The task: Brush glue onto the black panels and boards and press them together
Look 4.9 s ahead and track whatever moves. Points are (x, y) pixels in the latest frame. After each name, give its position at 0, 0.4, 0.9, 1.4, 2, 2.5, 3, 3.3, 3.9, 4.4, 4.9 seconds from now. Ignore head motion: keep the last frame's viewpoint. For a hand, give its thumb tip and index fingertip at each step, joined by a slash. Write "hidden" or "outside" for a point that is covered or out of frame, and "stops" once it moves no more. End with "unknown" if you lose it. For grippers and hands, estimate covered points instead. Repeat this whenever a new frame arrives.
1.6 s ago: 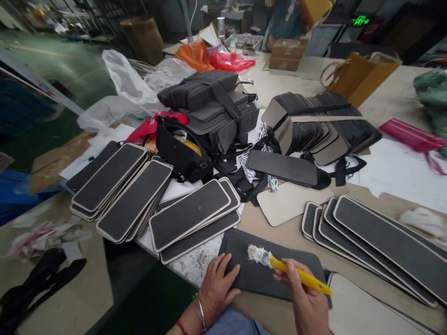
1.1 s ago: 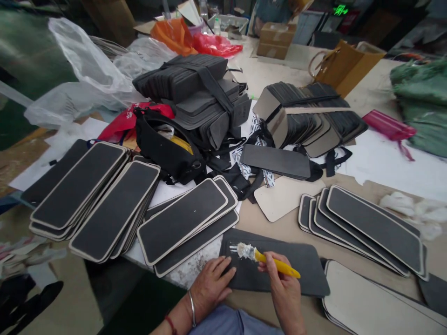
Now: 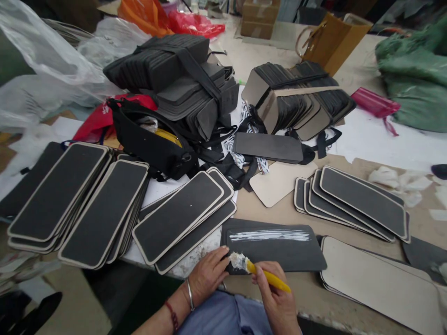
yellow-handled glue brush: (257, 272) (330, 275) (326, 287) (271, 278) (273, 262) (336, 249) (303, 257) (326, 269) (300, 291) (318, 295) (310, 274)
right hand: (262, 271)/(256, 274) (332, 274)/(329, 273) (322, 291)/(318, 282) (272, 278)/(266, 275) (267, 262)/(264, 259) (336, 247)/(333, 247) (304, 259)/(296, 250) (324, 277)/(316, 265) (297, 292)/(291, 288) (314, 292)/(311, 286) (310, 274)/(308, 269)

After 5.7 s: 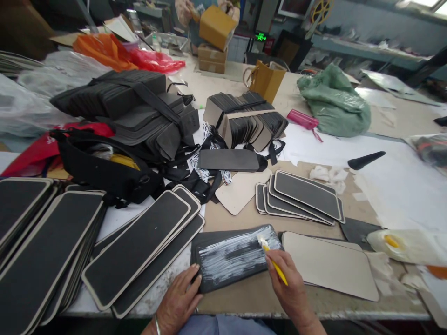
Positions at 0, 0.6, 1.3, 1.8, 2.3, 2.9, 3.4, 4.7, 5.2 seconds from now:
yellow-handled glue brush: (272, 259) (213, 283) (320, 283) (296, 262) (293, 259) (298, 242) (361, 232) (373, 265) (375, 265)
black panel: (239, 257) (239, 257) (239, 257) (246, 257) (245, 254) (244, 251) (275, 243) (335, 267) (337, 267)
left hand: (196, 289)/(201, 279) (199, 292)/(203, 278) (202, 297)/(202, 280) (224, 291)/(220, 277) (216, 290)/(215, 283) (199, 290)/(205, 280) (207, 261)/(197, 256) (298, 236)/(294, 243) (295, 237)/(293, 243)
right hand: (271, 258)/(266, 251) (211, 289)/(202, 287) (316, 282)/(312, 276) (290, 263)/(285, 255) (285, 257)/(281, 255) (284, 241)/(281, 241) (338, 225)/(335, 230) (363, 262)/(358, 259) (362, 261)/(362, 263)

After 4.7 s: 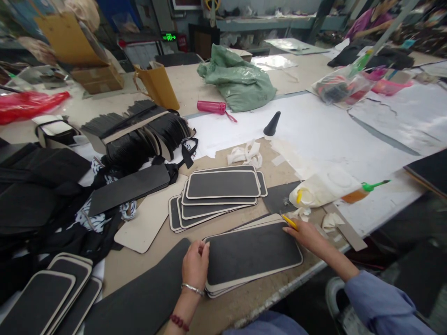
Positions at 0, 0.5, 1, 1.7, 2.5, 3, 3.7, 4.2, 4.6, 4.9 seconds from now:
yellow-handled glue brush: (295, 226) (295, 225) (295, 223) (295, 227) (295, 230) (309, 258) (323, 239) (292, 231) stops
left hand: (207, 243)/(207, 251) (207, 244)/(207, 252) (202, 262)/(200, 248) (201, 255)/(202, 242) (200, 252)/(200, 240) (205, 250)/(200, 237) (208, 247)/(205, 247) (206, 250)/(202, 258) (205, 251)/(203, 254) (205, 252)/(203, 253)

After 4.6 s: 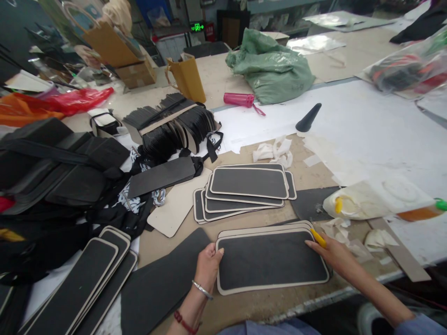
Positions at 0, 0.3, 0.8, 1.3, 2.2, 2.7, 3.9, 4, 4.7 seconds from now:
yellow-handled glue brush: (323, 242) (322, 242) (321, 238) (324, 238) (323, 237) (322, 237) (331, 240) (337, 262) (265, 267)
left hand: (229, 248)/(226, 250) (229, 249)/(226, 249) (231, 250)/(227, 247) (232, 247)/(229, 242) (229, 246)/(229, 243) (250, 266)/(250, 243) (260, 281)/(259, 247) (264, 282)/(260, 250) (247, 281)/(256, 283)
right hand: (309, 239)/(310, 241) (308, 240)/(310, 243) (308, 236)/(306, 237) (309, 235)/(311, 235) (309, 235)/(310, 235) (307, 234)/(310, 233) (317, 235)/(322, 238) (326, 255)/(324, 258) (273, 302)/(255, 285)

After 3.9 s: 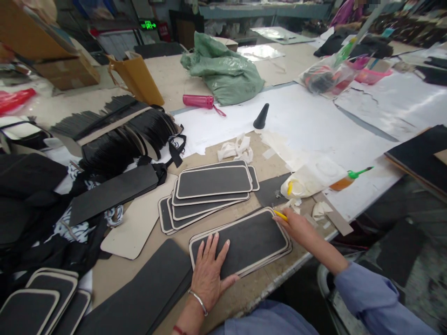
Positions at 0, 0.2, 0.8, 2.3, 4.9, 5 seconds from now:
yellow-handled glue brush: (287, 219) (292, 236) (232, 260) (178, 262) (180, 258) (180, 258)
black panel: (242, 245) (242, 245) (242, 245) (242, 245) (230, 257) (230, 257)
beige rounded board: (242, 246) (242, 246) (242, 246) (242, 246) (230, 258) (230, 258)
left hand: (234, 274)/(229, 242) (235, 274)/(229, 244) (219, 278)/(229, 277) (183, 264)/(189, 255) (181, 270)/(179, 260) (181, 270)/(179, 260)
right hand: (276, 217)/(281, 219) (284, 233)/(283, 235) (238, 290)/(222, 279) (206, 262)/(204, 236) (272, 238)/(274, 248) (272, 238)/(274, 248)

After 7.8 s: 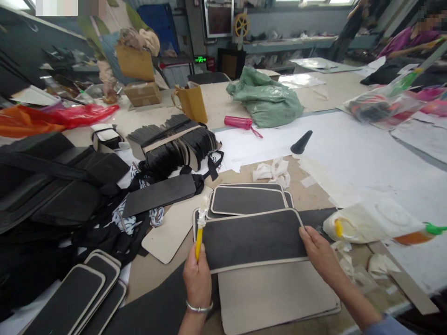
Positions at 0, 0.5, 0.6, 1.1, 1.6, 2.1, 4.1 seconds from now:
yellow-handled glue brush: (200, 236) (193, 207) (200, 233) (243, 300) (151, 327) outside (384, 239)
black panel: (255, 239) (252, 203) stops
beige rounded board: (255, 240) (252, 204) stops
left hand: (202, 247)/(203, 244) (197, 218)/(198, 216) (207, 240)/(208, 238) outside/(258, 331) outside outside unknown
right hand: (300, 230)/(301, 240) (297, 208)/(297, 206) (291, 229)/(287, 222) (247, 315)/(234, 302) (147, 325)/(153, 323) outside/(129, 328) (380, 234)/(380, 235)

